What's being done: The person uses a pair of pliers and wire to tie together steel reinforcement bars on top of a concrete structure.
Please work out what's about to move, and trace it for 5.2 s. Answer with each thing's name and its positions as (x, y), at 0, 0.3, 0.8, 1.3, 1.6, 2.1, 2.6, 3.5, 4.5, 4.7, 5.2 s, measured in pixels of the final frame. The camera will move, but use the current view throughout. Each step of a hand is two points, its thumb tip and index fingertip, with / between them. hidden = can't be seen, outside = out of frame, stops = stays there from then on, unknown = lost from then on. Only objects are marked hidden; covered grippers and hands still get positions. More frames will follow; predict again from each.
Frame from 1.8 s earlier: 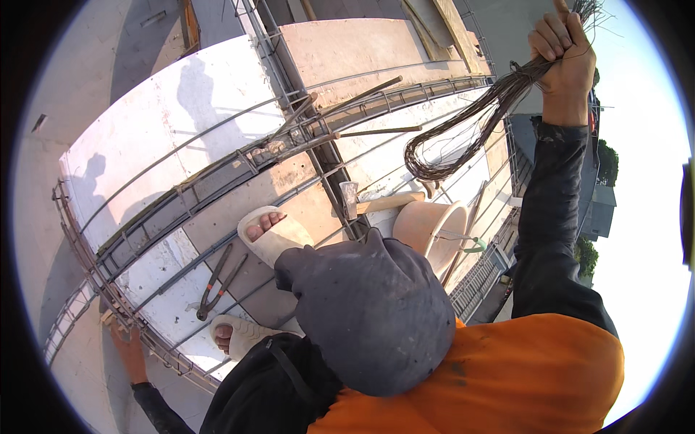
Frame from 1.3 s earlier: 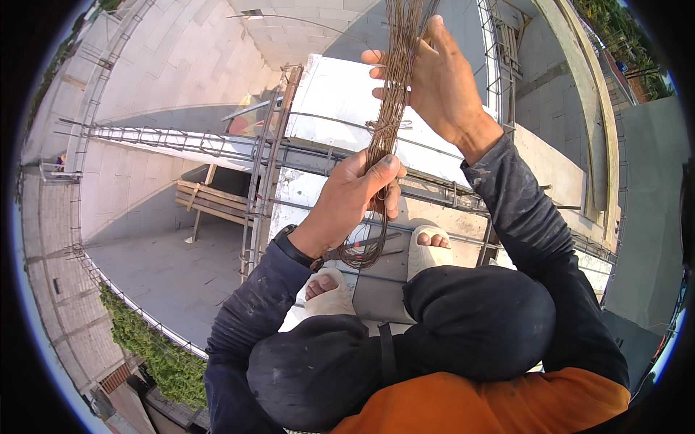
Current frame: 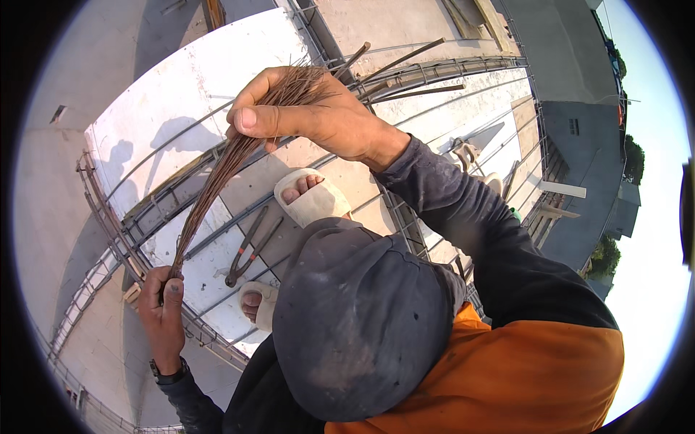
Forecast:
bundle of tie wire: (223, 174) (158, 215) (85, 273) (117, 267) (116, 259) (115, 259) (121, 279) (126, 279) (139, 262) (137, 259) (132, 260)
wooden-handled hatchet hammer: (414, 170) (414, 170) (414, 168) (518, 158) (521, 202) (479, 155) stops
hand saw with wooden handle: (476, 144) (476, 144) (476, 144) (476, 144) (476, 144) (476, 144) (460, 141) (512, 125) (561, 290) (528, 286) (498, 220)
left hand: (173, 277)/(176, 281) (154, 290)/(162, 290) (101, 293)/(114, 285) (135, 290)/(154, 283) (136, 287)/(154, 278) (137, 286)/(153, 279) (135, 300)/(151, 296) (141, 297)/(158, 289) (161, 292)/(180, 288) (160, 292)/(180, 287) (158, 297)/(178, 292)
right hand: (237, 120)/(234, 121) (474, 22)/(429, 29) (407, 176)/(404, 164) (509, 171)/(511, 158) (506, 210)/(512, 210) (474, 149)/(481, 149) (457, 142)/(465, 134) (526, 158)/(530, 154) (562, 315)/(557, 319) (545, 316)/(541, 322) (510, 256)/(503, 255)

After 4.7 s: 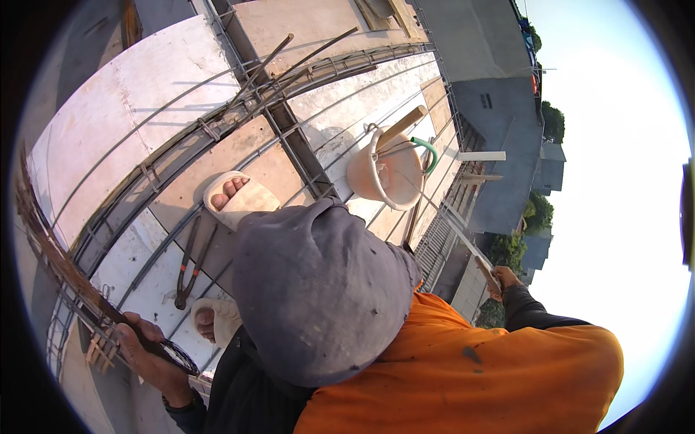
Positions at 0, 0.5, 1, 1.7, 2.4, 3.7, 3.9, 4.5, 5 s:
bundle of tie wire: (87, 293) (83, 295) (80, 284) (72, 296) (60, 292) (62, 279) (66, 297) (63, 327) hidden
wooden-handled hatchet hammer: (396, 129) (396, 129) (401, 126) (414, 25) outside outside stops
hand saw with wooden handle: (469, 245) (425, 191) (403, 157) (416, 58) (328, 9) outside outside (290, 5) outside
pale plastic bucket with green handle: (386, 170) (386, 170) (389, 166) (395, 57) (324, 5) (261, 1) stops
left hand: (117, 325)/(134, 315) (116, 330)/(133, 321) (116, 330)/(134, 324) (113, 332)/(129, 324) (106, 339)/(125, 336) (104, 331)/(121, 326) (101, 337)/(118, 331) (92, 352)/(106, 340) (87, 386)/(93, 366)
right hand: (494, 270)/(492, 276) (444, 223)/(437, 223) (408, 192)/(403, 194) (418, 108)/(422, 95) (334, 33)/(325, 33) (306, 16)/(320, 7) (301, 31)/outside (272, 24)/(285, 8) outside

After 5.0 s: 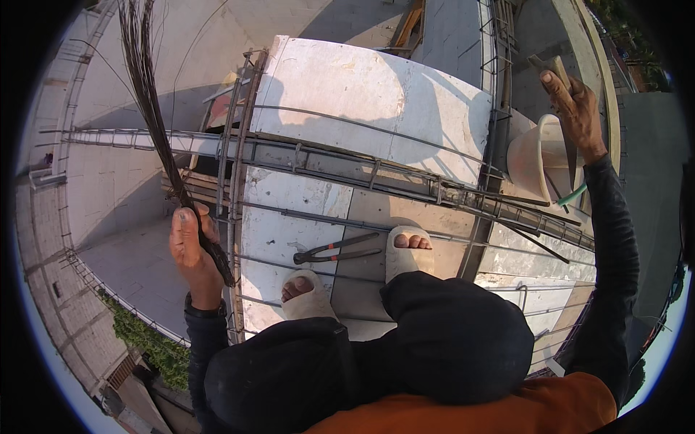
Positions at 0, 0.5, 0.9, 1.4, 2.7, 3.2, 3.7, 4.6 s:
bundle of tie wire: (168, 163) (120, 219) (121, 254) (121, 230) (118, 267) (132, 267) (155, 260) (169, 251)
wooden-handled hatchet hammer: (580, 155) (580, 155) (580, 155) (580, 155) (475, 71) (448, 90) (338, 177) (338, 177)
hand saw with wooden handle: (567, 119) (342, 70) (352, 90) (369, 93) stops
pale plastic bucket with green handle: (540, 159) (540, 159) (540, 159) (547, 162) (443, 118) (394, 174) (276, 246) (276, 246)
left hand: (180, 213)/(202, 213) (146, 257)/(170, 244) (141, 273)/(160, 263) (134, 249)/(152, 241) (130, 281)/(147, 265) (131, 278)/(142, 255) (160, 262)/(168, 259) (157, 249)/(170, 228)
right hand: (542, 77)/(550, 89) (323, 89)/(343, 77) (362, 87)/(375, 74) (520, 155)/(535, 159) (433, 155)/(450, 137) (389, 129)/(407, 104) (235, 271)/(242, 254) (229, 279)/(237, 276)

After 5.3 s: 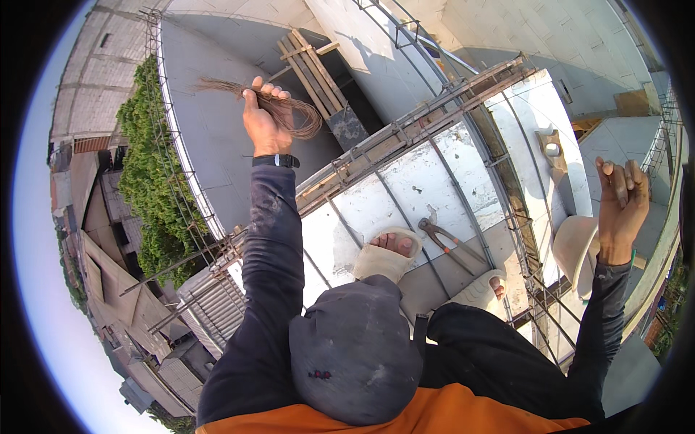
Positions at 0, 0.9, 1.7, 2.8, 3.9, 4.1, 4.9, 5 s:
bundle of tie wire: (266, 100) (443, 69) (416, 64) (376, 66) (253, 85) (282, 43) (392, 44) (370, 58)
single strand of tie wire: (595, 163) (470, 91) (426, 174) (450, 164) (637, 172) (641, 142) (471, 163) (475, 171)
left hand: (248, 87)/(265, 75) (420, 72)/(441, 68) (391, 59)/(421, 54) (352, 47)/(380, 41) (243, 72)/(264, 56) (268, 33)/(302, 12) (379, 33)/(406, 35) (348, 40)/(372, 39)
right hand: (631, 166)/(625, 183) (479, 98)/(476, 90) (435, 178)/(432, 161) (482, 182)/(482, 184) (678, 166)/(668, 174) (658, 149)/(645, 115) (480, 156)/(479, 160) (486, 168)/(490, 174)

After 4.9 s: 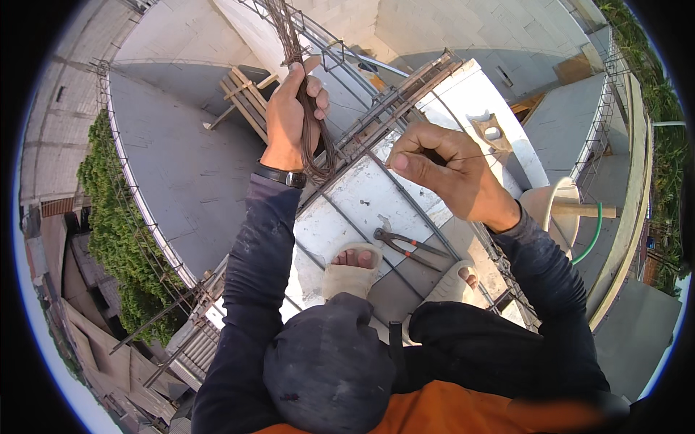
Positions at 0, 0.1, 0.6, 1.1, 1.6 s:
bundle of tie wire: (300, 76) (290, 92) (330, 91) (524, 208) (524, 208)
single strand of tie wire: (391, 166) (397, 173) (650, 134) (593, 85) (464, 84)
left hand: (296, 65)/(322, 61) (273, 76)/(295, 71) (330, 103)/(341, 100) (468, 222)/(471, 170) (460, 112)/(465, 36)
right hand: (396, 158)/(400, 162) (406, 167)/(415, 172) unknown

